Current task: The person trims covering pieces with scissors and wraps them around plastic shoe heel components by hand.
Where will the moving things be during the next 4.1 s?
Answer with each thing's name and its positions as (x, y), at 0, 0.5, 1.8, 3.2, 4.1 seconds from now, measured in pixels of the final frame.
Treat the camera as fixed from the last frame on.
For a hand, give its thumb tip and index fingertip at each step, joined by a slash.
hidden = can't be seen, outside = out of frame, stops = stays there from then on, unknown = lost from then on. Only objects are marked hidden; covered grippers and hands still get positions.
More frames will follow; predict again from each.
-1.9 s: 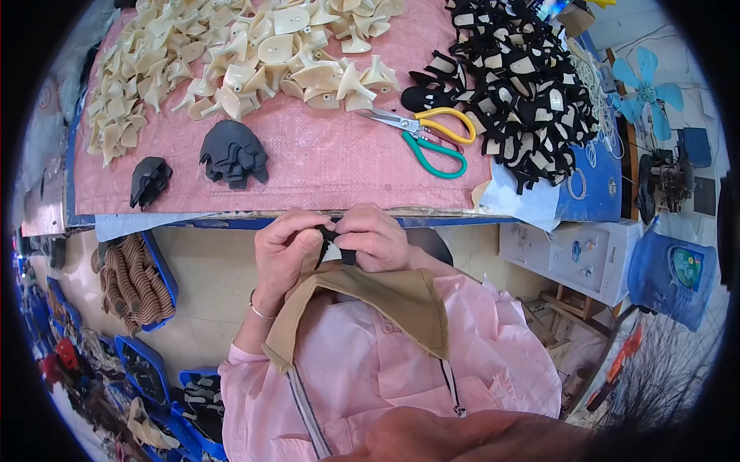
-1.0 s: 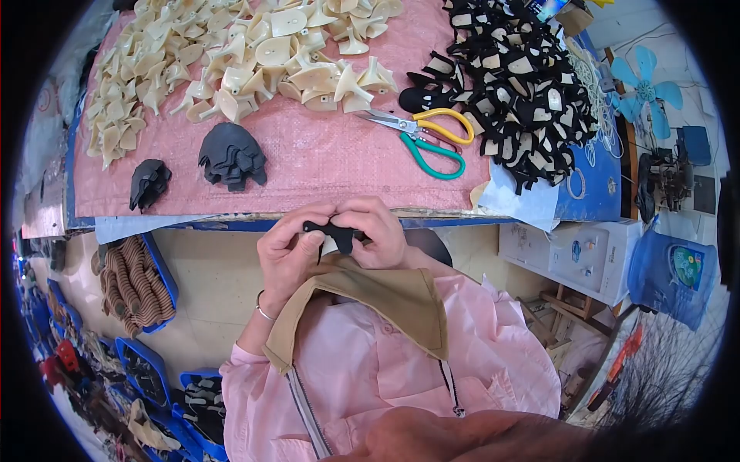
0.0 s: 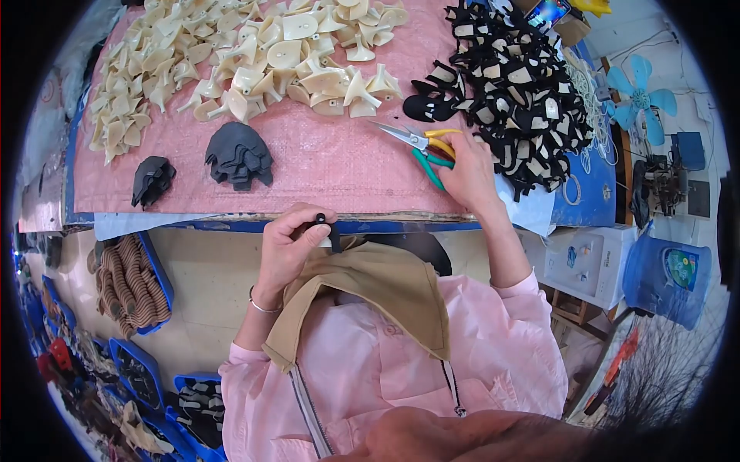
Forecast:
shoe heel wrapped in black fabric: (324, 231) (319, 233) (293, 265) (332, 231) (336, 210)
scissors with yellow and green handles: (424, 144) (385, 213) (357, 220) (401, 148) (401, 148)
left hand: (326, 229)/(329, 215) (324, 231)/(326, 217) (299, 266)/(298, 252) (327, 236)/(334, 218) (329, 221)/(318, 225)
right hand: (451, 164)/(448, 138) (401, 238)/(396, 193) (369, 229)/(367, 205) (351, 216)/(332, 221) (344, 223)/(340, 195)

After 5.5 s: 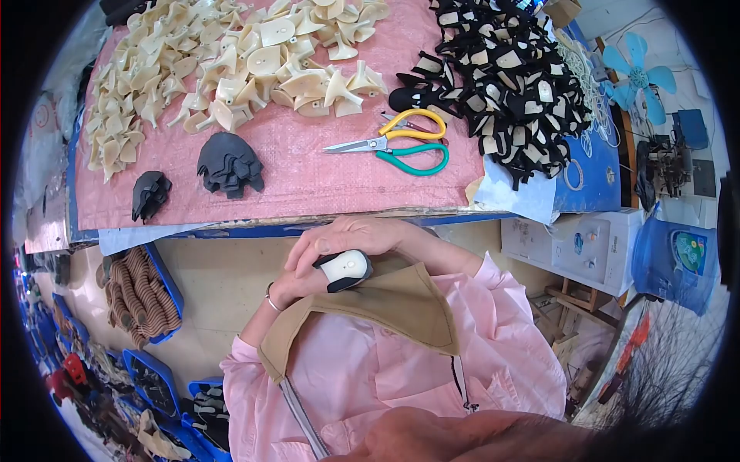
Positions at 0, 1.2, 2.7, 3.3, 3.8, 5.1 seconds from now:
shoe heel wrapped in black fabric: (343, 269) (332, 244) (337, 240) (335, 223) (342, 216) (336, 225)
left hand: (350, 270)/(351, 256) (357, 248)/(352, 248) (343, 250)/(331, 226) (363, 235)/(356, 231) (332, 223)/(330, 196) (323, 220)/(321, 210)
right hand: (320, 249)/(303, 275) (339, 219)/(314, 234) (342, 238)/(322, 223) (362, 231)/(349, 228) (352, 214)/(346, 202) (348, 234)/(340, 214)

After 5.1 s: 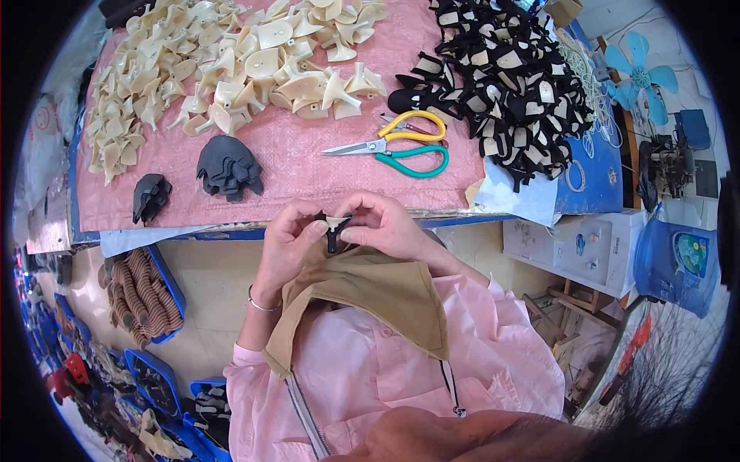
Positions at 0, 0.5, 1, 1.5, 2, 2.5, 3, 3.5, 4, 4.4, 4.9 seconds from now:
right hand: (346, 238)/(338, 218) (349, 216)/(339, 209) (347, 216)/(338, 211) (346, 217)/(337, 212) (346, 219)/(341, 217) stops

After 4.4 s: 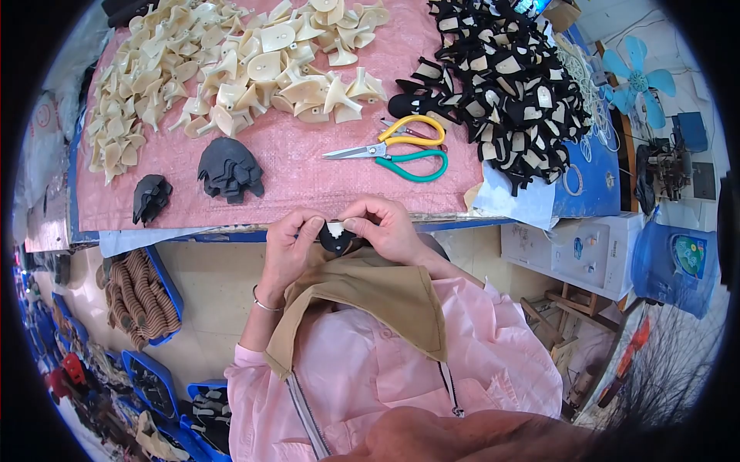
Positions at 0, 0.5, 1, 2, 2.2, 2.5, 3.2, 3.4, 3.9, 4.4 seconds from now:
shoe heel wrapped in black fabric: (335, 236) (334, 236) (380, 190) hidden hidden hidden hidden hidden hidden hidden
dark fabric covering piece: hidden hidden hidden (230, 158) (234, 164) (322, 184) (304, 187) (302, 181) (314, 177) (320, 166)
cream plastic shoe heel: hidden hidden hidden hidden hidden hidden hidden hidden (347, 85) (372, 105)
left hand: (319, 219)/(324, 222) (317, 218)/(321, 223) (232, 196)/(229, 188) (210, 157)/(204, 158) (235, 182)/(229, 180) (307, 194)/(295, 178) (290, 191)/(300, 174) (285, 181)/(298, 160) (300, 174)/(316, 164) (297, 166)/(320, 146)
right hand: (348, 224)/(342, 222) (345, 226)/(340, 223) (395, 187)/(390, 182) (430, 168)/(425, 159) (377, 190)/(367, 174) (337, 186)/(326, 169) (347, 102)/(330, 75) (351, 97)/(334, 72) (348, 93)/(350, 71) (372, 108)/(366, 86)

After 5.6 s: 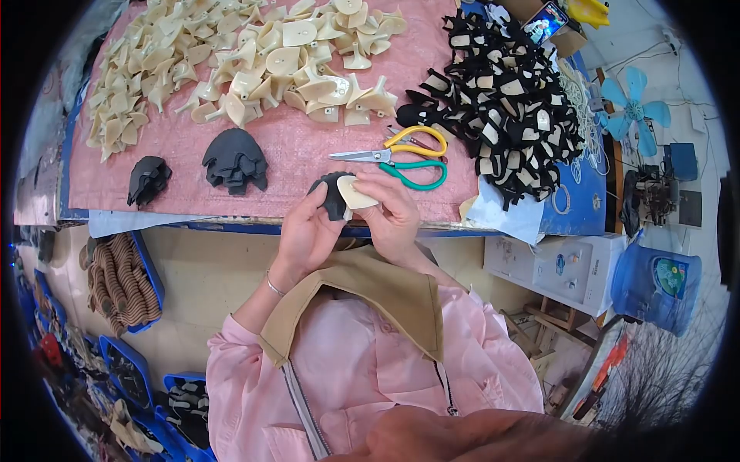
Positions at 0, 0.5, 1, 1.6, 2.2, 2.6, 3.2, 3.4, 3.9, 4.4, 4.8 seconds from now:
dark fabric covering piece: (331, 194) (328, 194) (331, 192) (327, 187) (358, 219) (368, 237) (367, 238) (364, 236) (368, 258) (368, 228) (363, 221)
cream plastic shoe heel: (355, 193) (349, 195) (348, 196) (348, 189) (370, 232) (368, 236) (366, 232) (368, 240) (369, 255) (367, 209) (361, 205)
left hand: (318, 186)/(340, 169) (315, 186)/(338, 169) (318, 183)/(342, 166) (336, 202)/(349, 192) (359, 237)/(356, 237) (347, 226)/(355, 248) (352, 237)/(350, 254) (347, 243)/(342, 261) (349, 249)/(348, 265) (340, 200)/(343, 230) (346, 230)/(345, 203)
right hand: (356, 203)/(356, 185) (349, 205)/(350, 188) (347, 208)/(350, 189) (356, 204)/(357, 182) (369, 225)/(365, 218) (368, 221)/(356, 218) (367, 216)/(354, 212) (368, 233)/(351, 219) (365, 246)/(357, 242) (373, 218)/(373, 195) (361, 219)/(369, 205)

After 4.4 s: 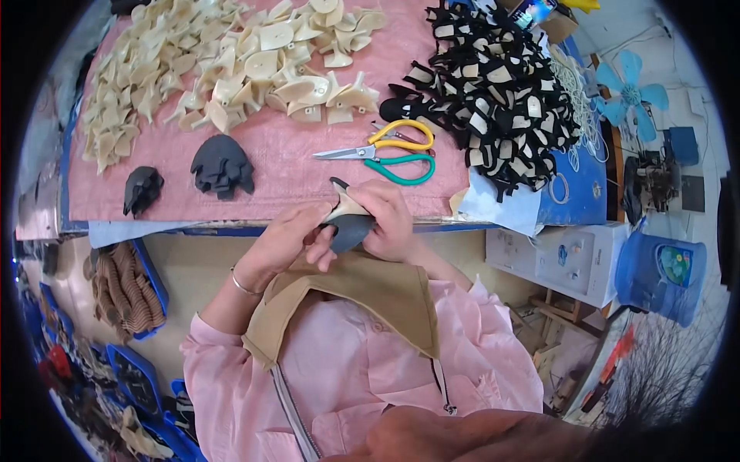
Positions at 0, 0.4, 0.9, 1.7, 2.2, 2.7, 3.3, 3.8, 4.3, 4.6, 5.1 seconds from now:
dark fabric covering piece: (349, 226) (345, 219) (332, 207) (318, 224) (319, 226) (325, 232) (327, 231) (331, 235) (329, 211) (332, 200) (335, 202)
cream plastic shoe heel: (347, 207) (342, 204) (334, 200) (328, 229) (326, 233) (329, 240) (332, 237) (331, 243) (329, 209) (332, 202) (335, 202)
left hand: (319, 199)/(325, 229) (329, 229)/(326, 202) (330, 215)/(326, 204) (308, 214)/(328, 204) (307, 214)/(327, 199) (314, 225)/(325, 212) (322, 243)/(329, 219) (314, 240)/(321, 217) (327, 221)/(333, 213) (329, 212)/(328, 202) (319, 208)/(315, 214)
right hand: (355, 216)/(350, 192) (343, 218)/(349, 203) (338, 219)/(346, 213) (329, 229)/(333, 195) (326, 234)/(327, 216) (331, 244)/(332, 226) (334, 241)/(330, 223) (339, 240)/(332, 223) (359, 203)/(340, 205) (346, 206)/(330, 202) (344, 216)/(339, 188)

